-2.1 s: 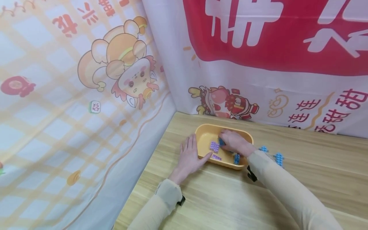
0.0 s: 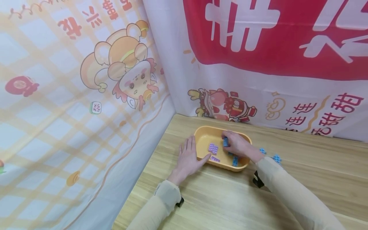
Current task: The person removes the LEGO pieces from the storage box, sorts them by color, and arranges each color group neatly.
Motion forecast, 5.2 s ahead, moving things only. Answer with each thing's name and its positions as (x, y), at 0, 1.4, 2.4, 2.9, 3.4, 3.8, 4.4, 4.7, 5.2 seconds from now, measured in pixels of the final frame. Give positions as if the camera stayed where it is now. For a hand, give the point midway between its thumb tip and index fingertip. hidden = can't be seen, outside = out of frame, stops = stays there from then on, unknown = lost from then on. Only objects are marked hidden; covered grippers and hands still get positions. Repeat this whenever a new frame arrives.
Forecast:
blue rectangular LEGO brick: (226, 142) (242, 139) (284, 149) (292, 155) (296, 165) (296, 168) (295, 169) (296, 170) (297, 172)
right hand: (219, 143) (237, 141) (276, 148) (284, 154) (288, 164) (287, 167) (287, 167) (286, 168) (293, 151)

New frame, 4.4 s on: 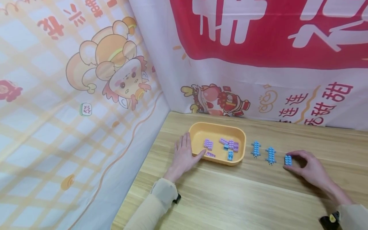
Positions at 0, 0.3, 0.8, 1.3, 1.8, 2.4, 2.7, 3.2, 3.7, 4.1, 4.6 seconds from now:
right hand: (281, 159) (280, 160) (286, 143) (247, 140) (230, 141) (224, 145) (221, 144) (220, 143) (221, 144) (220, 145) (222, 150)

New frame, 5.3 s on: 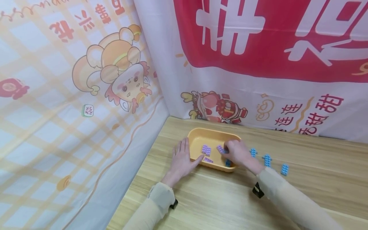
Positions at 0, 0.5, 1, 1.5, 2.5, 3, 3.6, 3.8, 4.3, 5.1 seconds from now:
small blue square LEGO brick: hidden (230, 145) (249, 146) (281, 152) (304, 171) (301, 174) stops
right hand: (220, 153) (225, 146) (245, 145) (277, 152) (300, 171) (298, 174) (297, 173) (298, 171) (287, 154) (242, 151)

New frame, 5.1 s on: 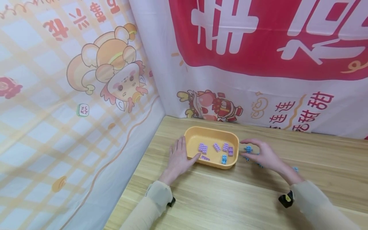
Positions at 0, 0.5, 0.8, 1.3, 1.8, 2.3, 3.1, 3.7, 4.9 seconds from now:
small blue square LEGO brick: (224, 158) (224, 158) (224, 158) (224, 158) (225, 158) (224, 156) (235, 147) (248, 148) (296, 161)
right hand: (238, 148) (224, 152) (221, 155) (221, 158) (221, 159) (219, 157) (230, 148) (244, 148) (291, 162)

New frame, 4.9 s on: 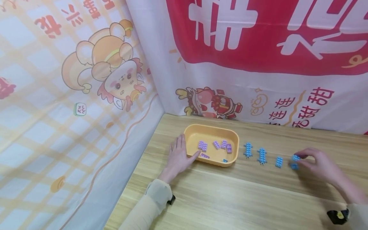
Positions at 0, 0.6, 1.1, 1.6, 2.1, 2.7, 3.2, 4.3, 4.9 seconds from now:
small blue square LEGO brick: (296, 158) (311, 168) (314, 171) stops
right hand: (291, 159) (307, 168) (310, 171) (309, 170) (300, 160) (268, 149) (249, 147) (220, 153) (218, 160)

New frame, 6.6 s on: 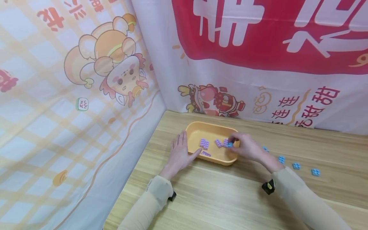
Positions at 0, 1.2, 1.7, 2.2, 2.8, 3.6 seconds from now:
small blue square LEGO brick: (229, 145) (240, 145) (248, 147) (263, 150) (282, 155) (315, 166)
right hand: (225, 147) (236, 145) (244, 147) (258, 150) (278, 156) (310, 166)

